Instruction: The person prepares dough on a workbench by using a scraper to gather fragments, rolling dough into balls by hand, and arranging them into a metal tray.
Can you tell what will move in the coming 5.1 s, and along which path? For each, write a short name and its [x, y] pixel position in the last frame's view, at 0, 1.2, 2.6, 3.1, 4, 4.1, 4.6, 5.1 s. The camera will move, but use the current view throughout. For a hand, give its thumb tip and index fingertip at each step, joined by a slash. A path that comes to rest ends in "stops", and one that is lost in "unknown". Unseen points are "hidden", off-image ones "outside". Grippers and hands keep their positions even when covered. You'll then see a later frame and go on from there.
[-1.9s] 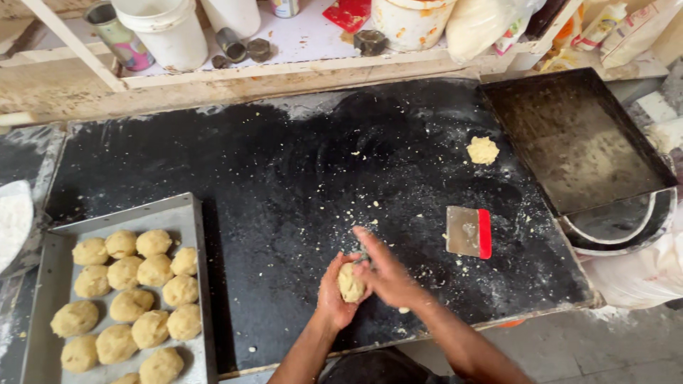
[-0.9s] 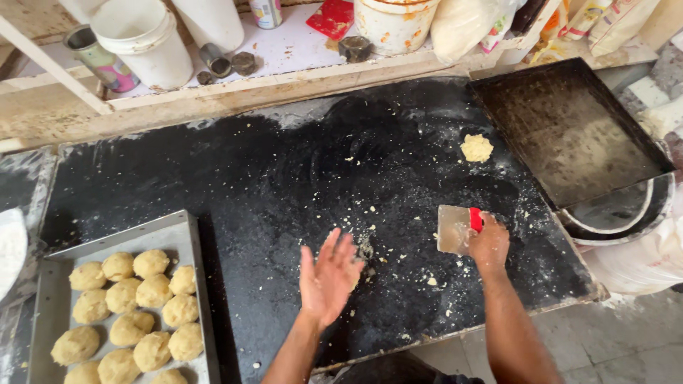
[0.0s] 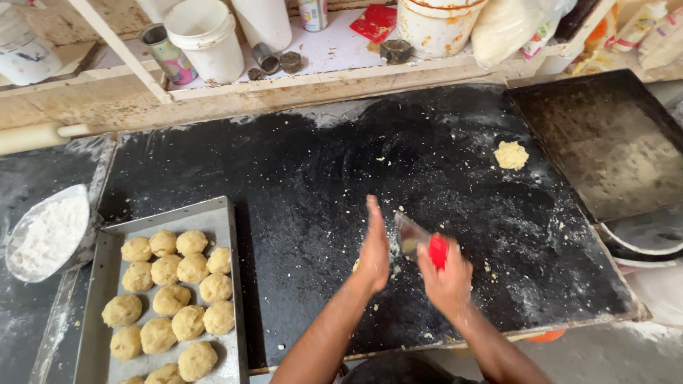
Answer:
metal dough scraper with red handle: [418, 241] [392, 261] [395, 272] [415, 284] [426, 295] [421, 287] [393, 256] [399, 251]
left hand: [369, 212]/[369, 203] [391, 271]/[391, 272] [388, 283]/[381, 276] [401, 296]/[401, 276] [412, 298]/[409, 288] [413, 299]/[413, 284] [388, 267]/[386, 256] [388, 265]/[388, 251]
right hand: [420, 253]/[428, 243] [457, 196]/[426, 198] [398, 217]/[401, 206] [444, 203]/[409, 190] [502, 199]/[456, 181] [498, 196]/[454, 175] [453, 219]/[419, 218] [445, 235]/[398, 211]

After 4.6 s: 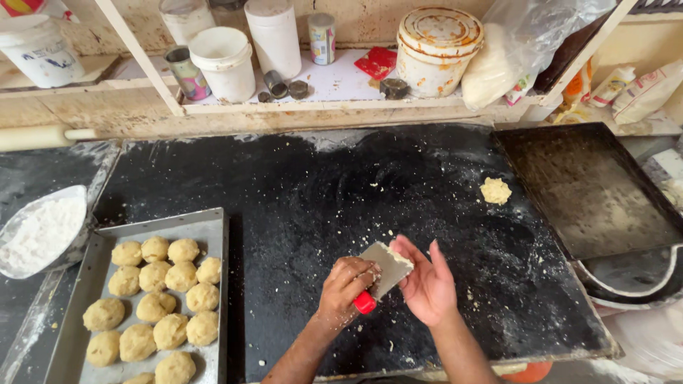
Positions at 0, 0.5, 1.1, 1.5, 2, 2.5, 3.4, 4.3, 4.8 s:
metal dough scraper with red handle: [381, 272] [387, 270] [386, 297] [363, 262] [402, 303] [370, 265] [377, 280] [487, 311] [450, 280]
left hand: [376, 285]/[375, 273] [376, 285]/[377, 270] [371, 305]/[371, 294] [355, 280]/[351, 271] [386, 323]/[392, 303] [366, 273]/[356, 274] [377, 279]/[374, 271] [401, 292]/[398, 272] [364, 283]/[351, 250]
right hand: [440, 245]/[408, 243] [431, 257]/[389, 233] [403, 252]/[396, 228] [385, 290]/[380, 253] [445, 250]/[390, 240] [427, 257]/[402, 250] [426, 266]/[401, 263] [503, 296]/[506, 298] [460, 277]/[476, 267]

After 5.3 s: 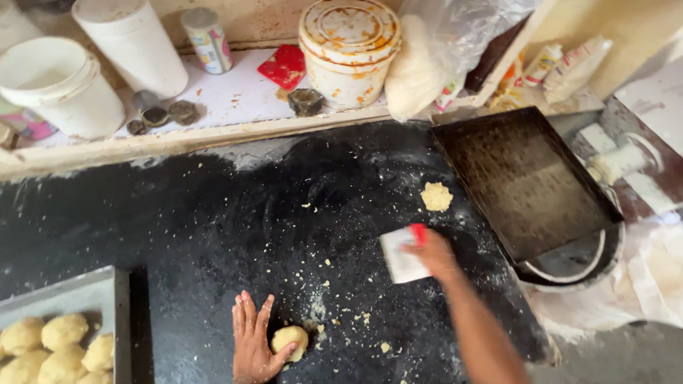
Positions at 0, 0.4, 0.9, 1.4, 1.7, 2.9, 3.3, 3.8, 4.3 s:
round dough ball: [290, 342] [290, 342] [290, 342] [290, 342] [290, 342] [224, 372] [231, 376] outside outside
metal dough scraper with red handle: [407, 254] [409, 161] [333, 202] [295, 283] [352, 253] [388, 298] [280, 263] [255, 306] [298, 354]
left hand: [297, 340]/[267, 297] [293, 342]/[260, 297] [297, 339]/[264, 295] [294, 339]/[258, 294] [294, 347]/[262, 299] [227, 376]/[219, 359] [224, 376]/[218, 358] outside/[200, 381] outside/[237, 372]
right hand: [403, 250]/[415, 238] [406, 156]/[421, 141] [335, 204]/[343, 183] [305, 291]/[302, 261] [343, 257]/[349, 226] [383, 289]/[404, 275] [277, 257]/[300, 234] [264, 324]/[245, 289] [305, 342]/[310, 322]

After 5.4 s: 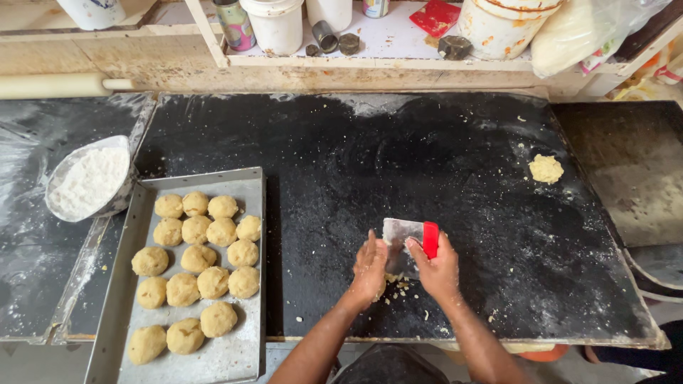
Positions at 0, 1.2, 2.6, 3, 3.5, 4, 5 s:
round dough ball: [379, 288] [372, 268] hidden hidden [410, 279] [400, 282] [400, 223]
metal dough scraper with red handle: [409, 245] [470, 243] stops
left hand: [380, 242]/[373, 236] [280, 270]/[301, 259] [272, 268]/[291, 257] [261, 265]/[281, 255] [298, 258]/[316, 249] [329, 250]/[344, 245] [336, 260]/[349, 254]
right hand: [411, 241]/[419, 234] [360, 271]/[363, 258] [324, 281]/[325, 280] [347, 292]/[349, 291] [399, 284]/[401, 268] [390, 278]/[391, 273] [387, 221]/[390, 218]

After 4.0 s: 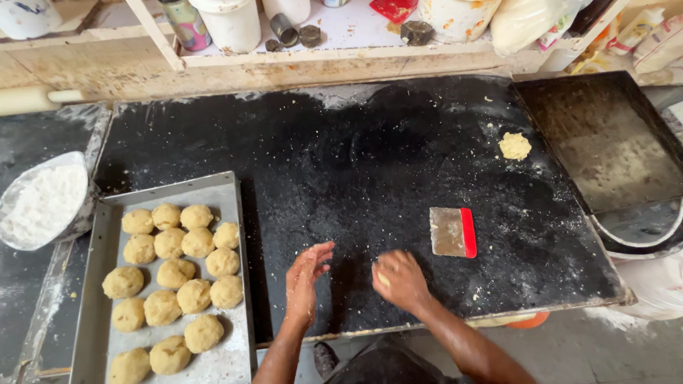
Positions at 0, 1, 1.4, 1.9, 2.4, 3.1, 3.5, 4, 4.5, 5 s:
round dough ball: [385, 277] [382, 218] [332, 258] [288, 285] [96, 330] [58, 363] [68, 341] stops
left hand: [311, 252]/[327, 245] [320, 261]/[333, 254] [297, 246]/[328, 222] [260, 262]/[288, 250] [65, 326]/[82, 314] [98, 308]/[80, 304] [272, 287]/[262, 266] [344, 282]/[339, 261] [396, 264]/[387, 247] [411, 270]/[401, 256]
right hand: [376, 274]/[377, 269] [370, 217]/[372, 214] [335, 257]/[334, 238] [292, 289]/[278, 263] [335, 266]/[332, 263] [324, 298]/[322, 288] [336, 295]/[324, 277] [417, 258]/[421, 246] [501, 149]/[515, 123] [503, 148]/[511, 129]

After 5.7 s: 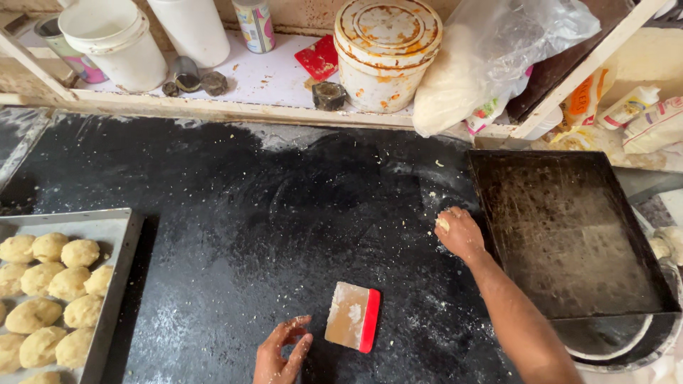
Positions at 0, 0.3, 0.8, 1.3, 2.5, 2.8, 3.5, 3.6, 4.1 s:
rough, flattened lump of dough: [444, 223] [448, 228] [452, 239] [497, 222] [139, 330] outside outside outside outside
left hand: [307, 339]/[305, 320] [304, 332]/[302, 315] [305, 333]/[303, 318] [309, 334]/[309, 319] outside outside/[47, 355] outside outside outside
right hand: [437, 226]/[440, 215] [442, 238]/[443, 216] [446, 246]/[443, 230] [526, 208]/[505, 208] [151, 297]/[147, 297] [44, 372]/[47, 374] outside outside [70, 369]/[65, 366]

